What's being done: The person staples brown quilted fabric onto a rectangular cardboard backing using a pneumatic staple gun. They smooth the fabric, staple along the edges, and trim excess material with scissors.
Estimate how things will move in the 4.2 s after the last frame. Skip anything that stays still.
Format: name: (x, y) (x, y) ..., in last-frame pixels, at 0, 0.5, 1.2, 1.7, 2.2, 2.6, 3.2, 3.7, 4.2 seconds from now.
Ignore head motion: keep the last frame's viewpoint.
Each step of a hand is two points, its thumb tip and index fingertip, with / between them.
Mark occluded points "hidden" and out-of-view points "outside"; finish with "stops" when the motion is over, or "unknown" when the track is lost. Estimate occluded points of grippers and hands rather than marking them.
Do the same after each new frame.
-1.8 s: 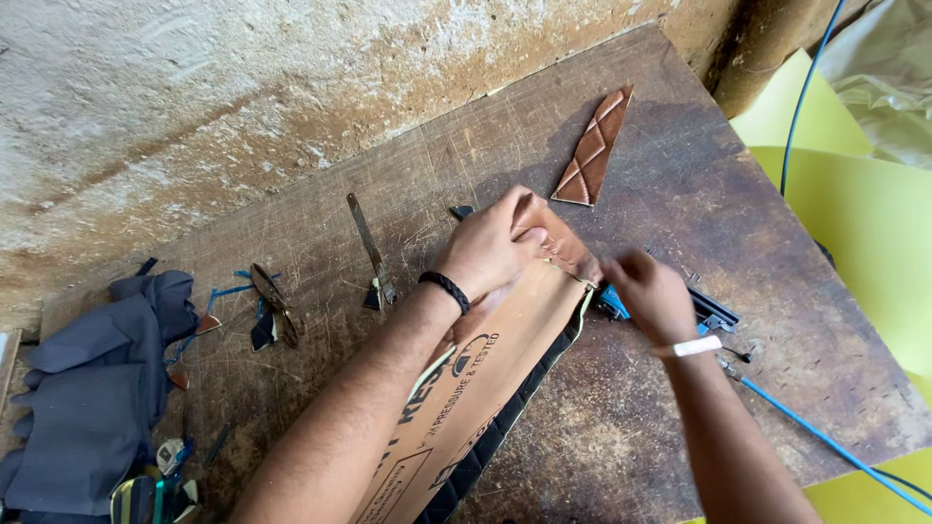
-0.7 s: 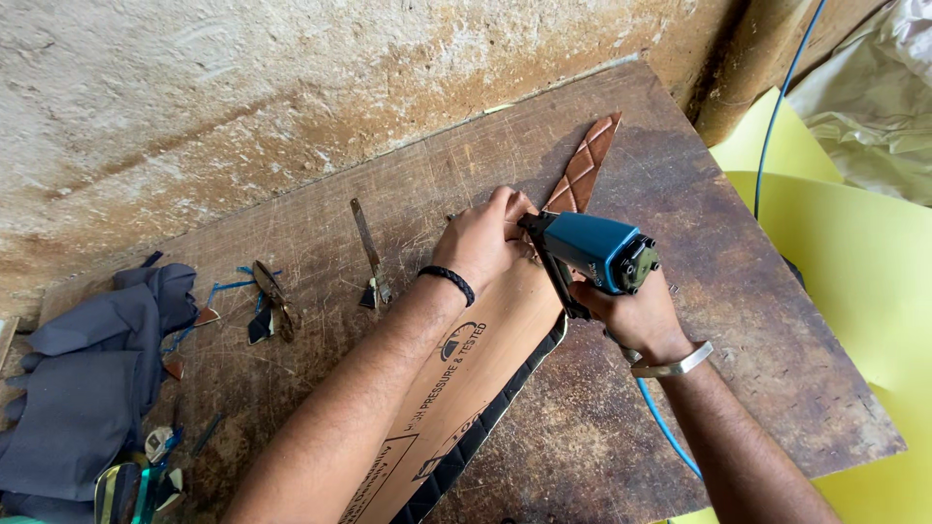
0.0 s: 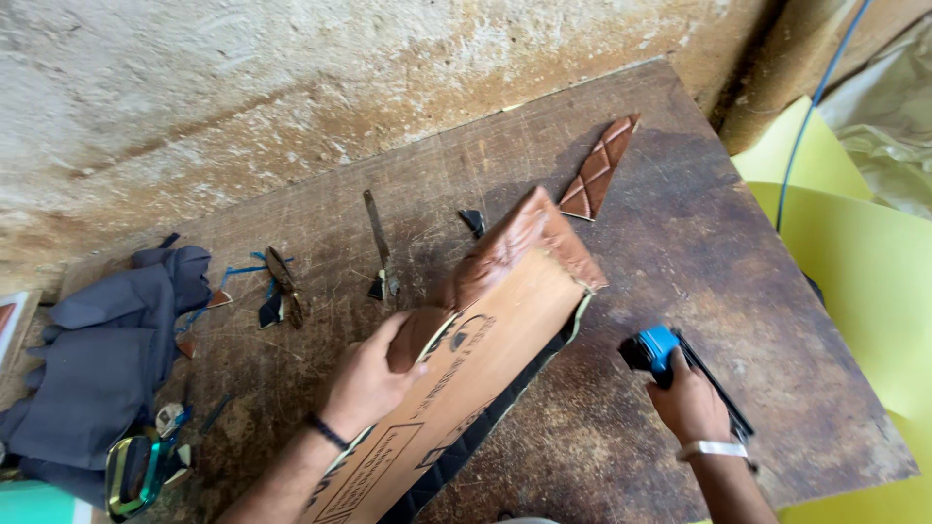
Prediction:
board covered in brown quilted fabric: (430, 408) (500, 286) (504, 259) (519, 288) (526, 280) (528, 270) (534, 271) (544, 268) (535, 236)
blue pneumatic staple gun: (677, 371) (643, 306) (643, 306) (664, 352) (730, 105) (688, 115) (674, 148) (649, 273) (607, 301)
left hand: (429, 368)/(412, 315) (582, 187)/(571, 134) (577, 154)/(569, 92) (590, 164)/(590, 87) (598, 158)/(598, 83) (597, 153)/(598, 67) (603, 175)/(596, 69) (525, 228)/(533, 191) (490, 191)/(532, 173)
right hand: (644, 382)/(674, 344) (606, 121)/(607, 161) (583, 165)/(565, 178) (635, 372)/(666, 335) (687, 133)/(700, 119) (657, 151)/(662, 141) (641, 177)/(651, 156) (637, 290)/(650, 285) (528, 229)/(526, 257)

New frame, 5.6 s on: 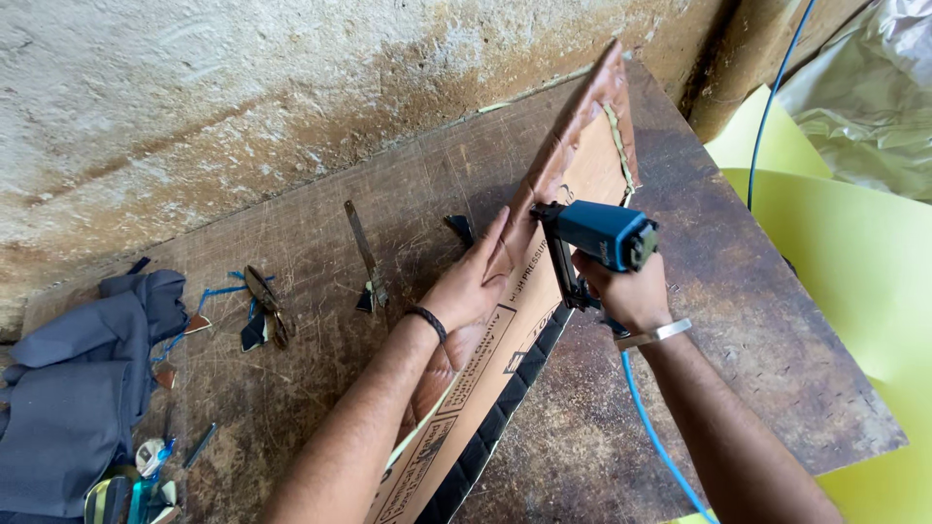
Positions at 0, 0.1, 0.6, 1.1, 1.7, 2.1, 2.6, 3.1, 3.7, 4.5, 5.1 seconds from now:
board covered in brown quilted fabric: (498, 327) (500, 325) (517, 320) (504, 343) (463, 342) (476, 353) (479, 369) (488, 356) (472, 390) (447, 393) (460, 423)
blue pneumatic staple gun: (594, 247) (595, 256) (573, 314) (596, 380) (590, 421) (590, 421) (569, 393) (512, 411) (497, 447) (477, 497) (514, 441)
left hand: (508, 283)/(502, 208) (508, 286)/(503, 208) (523, 315)/(516, 209) (466, 378)/(460, 297) (400, 350)/(431, 309) (450, 389)/(440, 317) (447, 390)/(438, 317) (453, 400)/(443, 321) (446, 450)/(427, 351) (380, 479)/(383, 412) (400, 483)/(387, 417)
right hand: (579, 259)/(587, 245) (576, 271)/(581, 260) (565, 331)/(568, 309) (575, 395)/(594, 365) (444, 358)/(438, 372) (491, 378)/(486, 385) (552, 408)/(568, 394) (506, 410)/(514, 398) (497, 453)/(505, 434) (414, 460)/(405, 459) (513, 472)/(539, 434)

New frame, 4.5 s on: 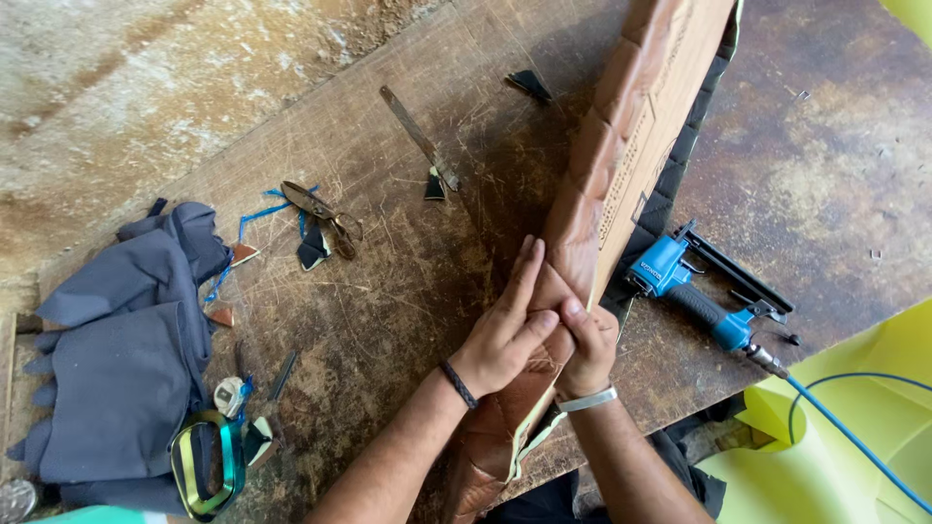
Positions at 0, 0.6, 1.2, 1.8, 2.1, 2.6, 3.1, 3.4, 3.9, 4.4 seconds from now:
board covered in brown quilted fabric: (612, 196) (626, 213) (637, 194) (637, 212) (641, 219) (629, 273) (640, 281) (633, 252) (633, 232) (641, 189)
blue pneumatic staple gun: (702, 291) (668, 275) (661, 333) (631, 383) (687, 300) (739, 316) (739, 316) (739, 316) (739, 316) (707, 295)
left hand: (553, 309)/(532, 236) (564, 324)/(537, 243) (572, 335)/(542, 245) (565, 392)/(533, 279) (582, 380)/(554, 285) (553, 462)/(548, 381) (555, 487)/(549, 407) (580, 452)/(566, 372) (566, 423)/(542, 349) (534, 406)/(532, 365)
right hand: (569, 301)/(552, 307) (667, 316)/(689, 269) (639, 341)/(645, 310) (615, 408)/(615, 369) (689, 325)/(702, 300) (606, 425)/(579, 409) (632, 425)/(599, 414) (617, 387)/(576, 386) (635, 378)/(654, 355) (697, 322)/(710, 278)

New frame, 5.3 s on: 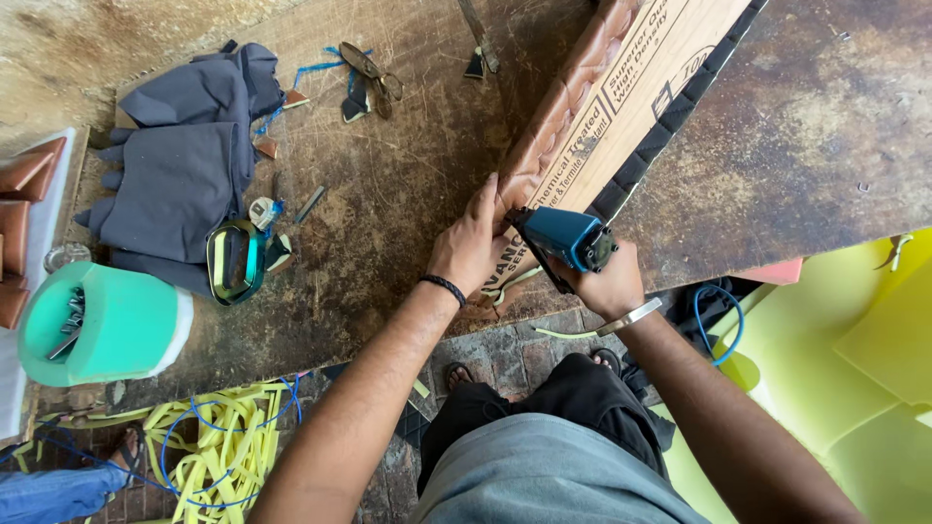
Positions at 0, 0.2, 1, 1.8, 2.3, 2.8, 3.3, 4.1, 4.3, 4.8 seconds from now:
board covered in brown quilted fabric: (633, 95) (623, 68) (531, 94) (531, 94) (531, 94) (531, 94) (562, 91) (614, 112) (615, 125) (652, 77)
blue pneumatic staple gun: (562, 243) (579, 256) (444, 212) (356, 215) (321, 187) (310, 204) (606, 213) (684, 207) stops
left hand: (503, 241)/(486, 172) (499, 233)/(482, 171) (384, 261)/(379, 250) (306, 183)/(320, 180) (246, 245)/(283, 239) (305, 230)/(327, 237) (439, 281)/(407, 263) (443, 261)/(464, 223) (477, 222)/(498, 192) (512, 232)/(515, 164)
right hand: (553, 266)/(559, 243) (563, 275)/(570, 260) (458, 203)/(459, 204) (367, 211)/(368, 210) (370, 178)/(360, 185) (311, 199)/(309, 206) (591, 232)/(604, 227) (552, 196)/(534, 193) (550, 204)/(536, 209) (543, 196)/(534, 214)

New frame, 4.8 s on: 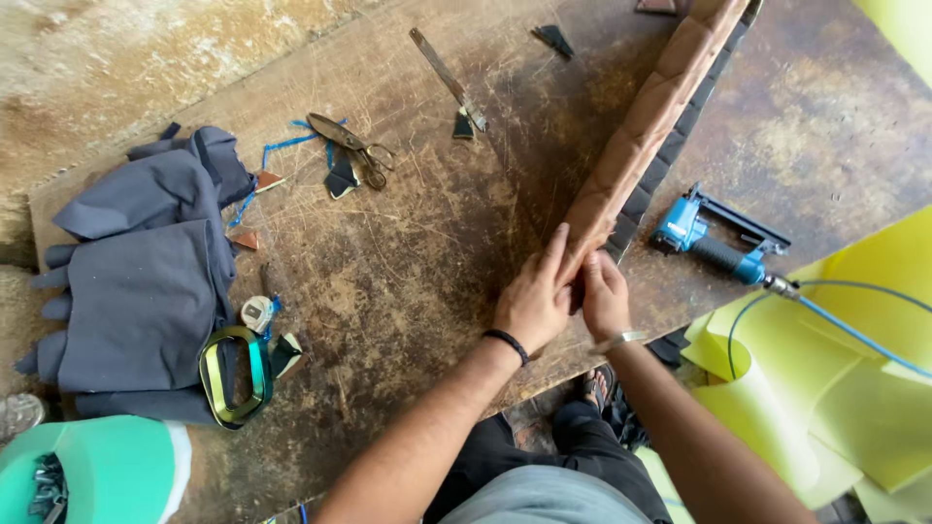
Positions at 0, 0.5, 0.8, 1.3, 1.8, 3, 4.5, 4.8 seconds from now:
board covered in brown quilted fabric: (655, 124) (641, 139) (647, 125) (640, 137) (624, 154) (600, 170) (620, 133) (621, 138)
blue pneumatic staple gun: (717, 240) (710, 225) (673, 259) (633, 291) (608, 324) (543, 359) (861, 83) (861, 83)
left hand: (567, 291)/(559, 226) (550, 276)/(535, 213) (552, 280)/(540, 214) (550, 285)/(539, 213) (519, 345)/(502, 277) (497, 349)/(471, 274) (526, 193)/(528, 235) (517, 234)/(522, 269)
right hand: (586, 250)/(574, 266) (686, 252)/(704, 207) (643, 274)/(646, 245) (606, 307)/(603, 288) (585, 339)/(584, 323) (542, 378)/(559, 376) (680, 122)/(727, 125) (679, 127)/(673, 145)

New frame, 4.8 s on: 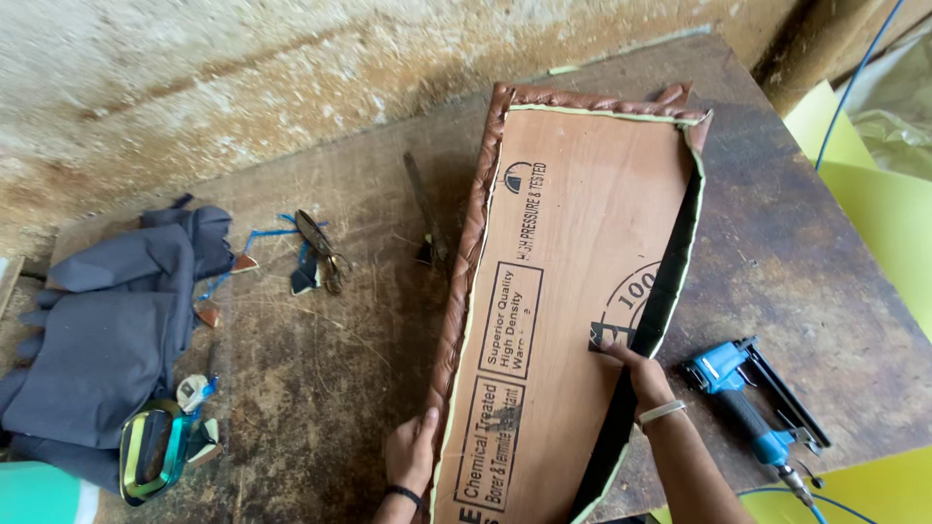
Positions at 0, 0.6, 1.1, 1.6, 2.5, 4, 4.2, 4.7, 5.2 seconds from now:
board covered in brown quilted fabric: (561, 320) (180, 309) (417, 387) (435, 396) (406, 396) (424, 390) (417, 391) (457, 369) (539, 312)
blue pneumatic staple gun: (750, 400) (750, 400) (750, 400) (750, 400) (750, 400) (453, 410) (431, 428) (644, 401) (663, 412)
left hand: (431, 399)/(434, 430) (416, 411)/(429, 405) (345, 392)/(338, 379) (416, 421)/(391, 399) (422, 354)/(438, 327) (402, 388)/(415, 308) (387, 394)/(409, 312) (500, 321)/(493, 287) (591, 245)/(604, 241)
right hand: (606, 336)/(610, 342) (398, 304)/(386, 271) (454, 345)/(433, 320) (464, 426)/(431, 365) (458, 365)/(460, 365) (455, 425)/(474, 413) (441, 439)/(457, 430) (590, 390)/(625, 365) (622, 277)/(607, 262)

